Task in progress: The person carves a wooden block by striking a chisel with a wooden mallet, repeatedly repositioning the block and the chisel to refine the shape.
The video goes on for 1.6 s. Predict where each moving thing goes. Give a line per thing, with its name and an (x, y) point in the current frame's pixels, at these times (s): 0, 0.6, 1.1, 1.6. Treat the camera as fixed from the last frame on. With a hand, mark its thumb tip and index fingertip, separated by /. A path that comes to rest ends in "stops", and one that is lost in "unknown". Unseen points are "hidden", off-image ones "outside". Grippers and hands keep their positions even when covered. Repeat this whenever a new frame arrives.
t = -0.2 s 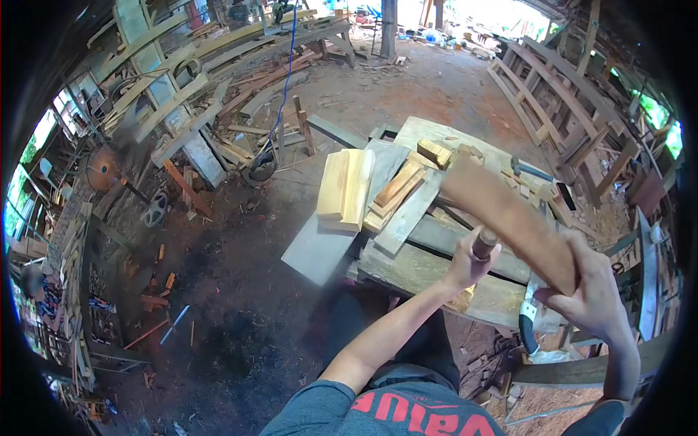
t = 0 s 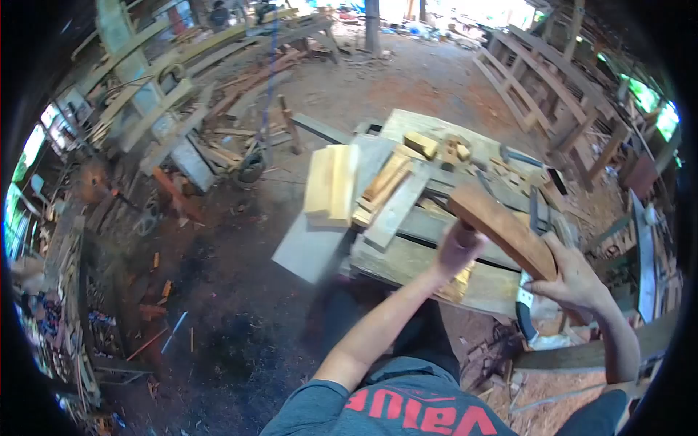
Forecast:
long wooden mallet: (506, 233) (562, 294) (537, 299) (549, 234)
chisel with round wooden handle: (465, 237) (480, 240) (495, 252) (529, 234)
left hand: (476, 235)/(472, 238) (500, 242)/(488, 245) (515, 256)/(506, 257) (523, 234)/(534, 226)
right hand: (530, 289)/(541, 245) (548, 324)/(557, 306) (528, 317)/(537, 307) (541, 242)/(557, 239)

